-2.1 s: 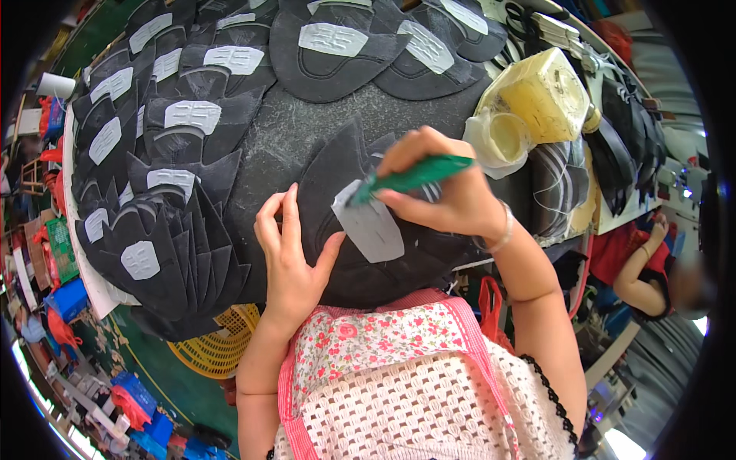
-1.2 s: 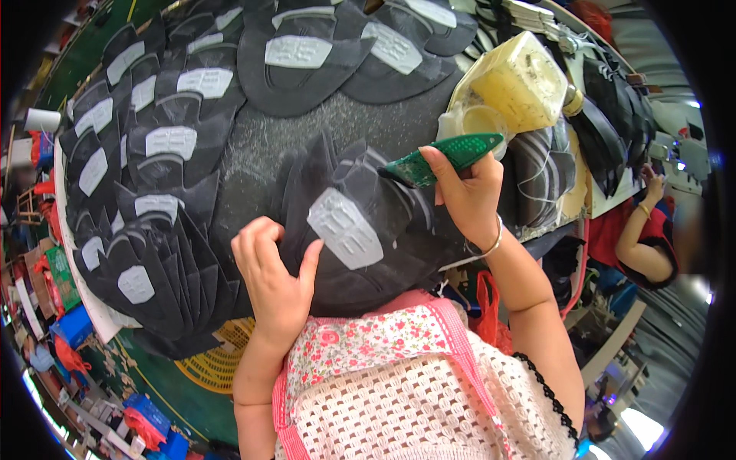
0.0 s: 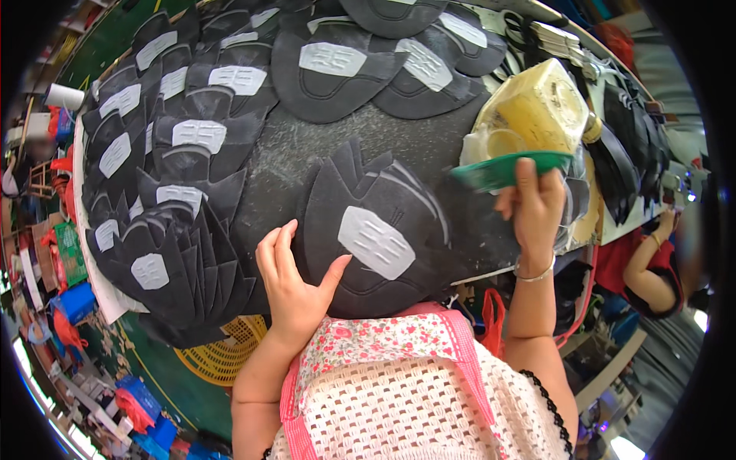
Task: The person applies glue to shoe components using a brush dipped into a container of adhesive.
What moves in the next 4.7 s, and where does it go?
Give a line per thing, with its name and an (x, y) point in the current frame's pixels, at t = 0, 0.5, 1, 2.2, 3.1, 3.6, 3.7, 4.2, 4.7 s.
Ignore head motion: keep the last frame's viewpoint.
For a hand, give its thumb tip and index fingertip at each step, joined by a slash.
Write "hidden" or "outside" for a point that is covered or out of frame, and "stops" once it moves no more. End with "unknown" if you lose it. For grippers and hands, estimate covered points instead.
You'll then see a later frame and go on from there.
green glue brush: (509, 169) (421, 221) (456, 172) (396, 183) (444, 166) (537, 165) (541, 176) (365, 160) (457, 278)
black shoe upper with gray patch: (376, 243) (379, 240) (378, 241) (373, 30) stops
black shoe upper with gray patch: hidden hidden hidden (379, 239) (377, 241) (367, 127) (352, 75) stops
left hand: (340, 258)/(294, 221) (343, 257)/(308, 221) (344, 255)/(311, 228) (344, 259)/(296, 221) (346, 255)/(308, 222) (306, 120)/(283, 105) (303, 65)/(278, 56) (332, 249)/(294, 215) (335, 248)/(300, 215)
right hand: (517, 156)/(510, 167) (395, 237)/(412, 218) (433, 175)/(451, 182) (386, 185)/(393, 186) (432, 159)/(443, 167) (539, 151)/(543, 157) (547, 161)/(545, 170) (349, 175)/(365, 164) (442, 294)/(452, 275)

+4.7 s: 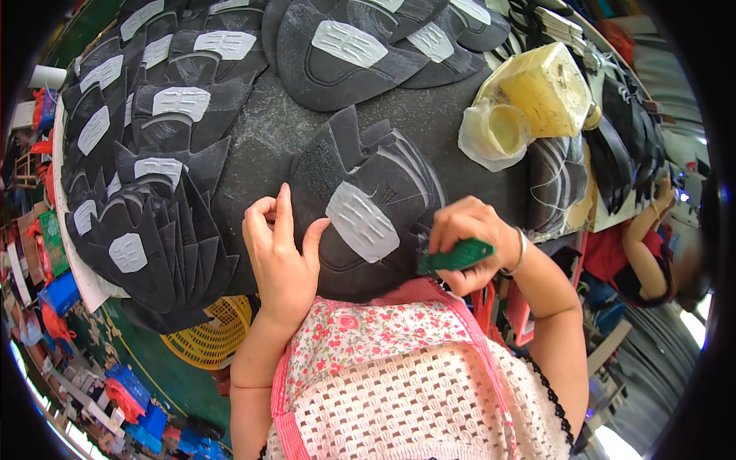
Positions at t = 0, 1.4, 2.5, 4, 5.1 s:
green glue brush: (457, 255) (536, 181) (409, 147) (540, 154) (434, 262)
black shoe upper with gray patch: (362, 222) (460, 17) stops
black shoe upper with gray patch: hidden hidden (371, 213) (421, 67) (417, 55)
right hand: (440, 273)/(452, 252) (530, 170)/(528, 177) (399, 138)/(412, 145) (538, 143)/(542, 151) (411, 283)/(428, 255)

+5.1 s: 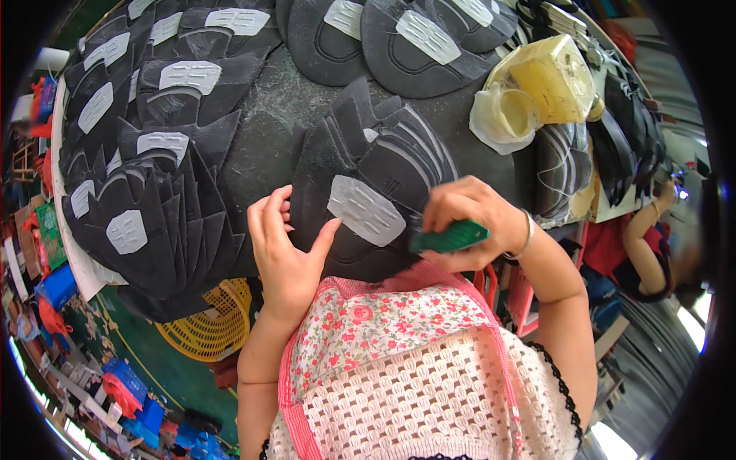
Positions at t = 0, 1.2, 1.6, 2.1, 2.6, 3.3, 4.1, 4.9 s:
green glue brush: (451, 238) (559, 156) (517, 140) (348, 127) (460, 177) (590, 174) (547, 136) (491, 224)
black shoe upper with gray patch: (366, 210) outside outside stops
black shoe upper with gray patch: hidden (377, 210) (377, 210) (376, 211) (375, 208) outside stops
left hand: (333, 222)/(290, 187) outside outside (332, 214)/(297, 180) (326, 206)/(300, 174) outside (345, 197)/(307, 157) (334, 194)/(304, 161)
right hand: (428, 260)/(446, 230) (558, 144)/(560, 154) (506, 129)/(510, 135) (340, 138)/(353, 118) (442, 187)/(460, 184) (594, 167)/(590, 170) (559, 123)/(550, 132) (465, 233)/(480, 223)

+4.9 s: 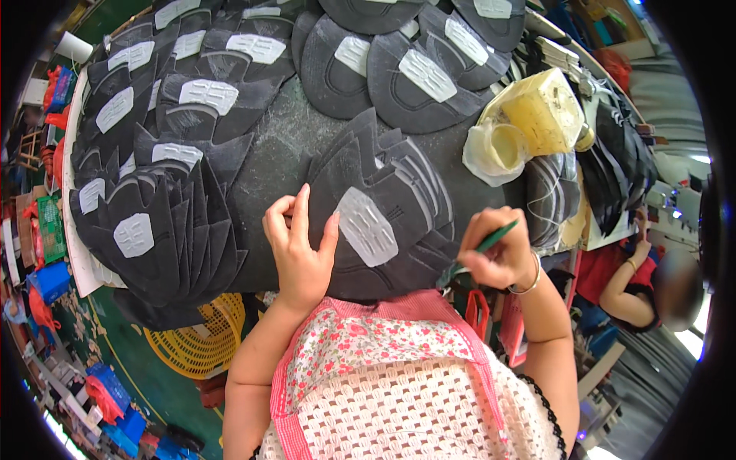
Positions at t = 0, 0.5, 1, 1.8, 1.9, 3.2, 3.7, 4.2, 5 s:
green glue brush: (480, 250) (547, 162) (541, 178) (373, 132) (370, 137) (532, 148) (461, 151) (439, 237) (526, 154)
black shoe upper with gray patch: (366, 227) (361, 220) outside (435, 2) stops
black shoe upper with gray patch: hidden hidden (362, 225) (367, 221) (368, 221) (378, 4) (385, 16) stops
black shoe upper with gray patch: hidden hidden hidden hidden hidden (376, 212) (381, 209) (380, 210) (388, 176)
left hand: (334, 219)/(308, 186) (323, 203)/(307, 193) outside (334, 222)/(310, 187) (335, 221)/(310, 186) (351, 0)/outside (349, 204)/(314, 162) (350, 208)/(322, 166) (341, 161)/(323, 147)
right hand: (455, 258)/(469, 249) (537, 149)/(538, 162) (544, 169)/(544, 177) (367, 149)/(380, 142) (364, 147)/(376, 140) (530, 146)/(536, 151) (459, 144)/(461, 150) (437, 236)/(437, 232) (524, 152)/(528, 151)

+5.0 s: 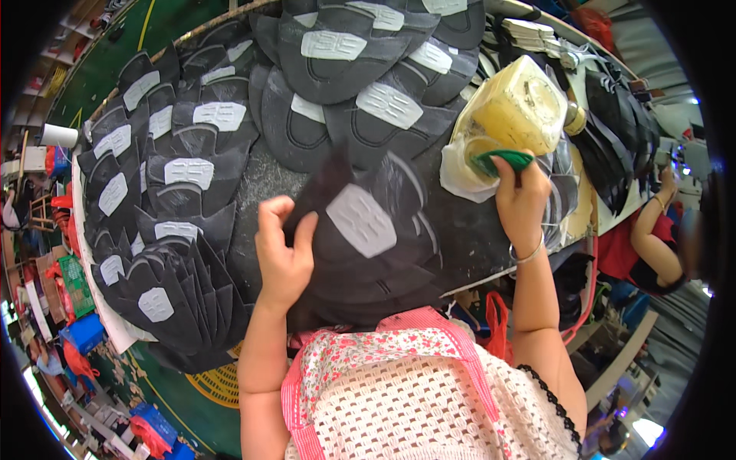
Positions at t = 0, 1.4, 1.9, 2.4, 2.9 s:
green glue brush: (504, 161) (435, 239) (526, 174) (525, 172) (418, 202)
black shoe upper with gray patch: (361, 220) (324, 98) stops
black shoe upper with gray patch: hidden (362, 239) (360, 166) (406, 17) (406, 17)
left hand: (313, 216)/(294, 206) (331, 245)/(299, 214) (310, 173)/(292, 151) (410, 136)/(389, 96) (352, 270)/(324, 227)
right hand: (501, 159)/(505, 157) (430, 245)/(438, 240) (528, 171)/(527, 175) (520, 171)/(525, 168) (415, 203)/(421, 204)

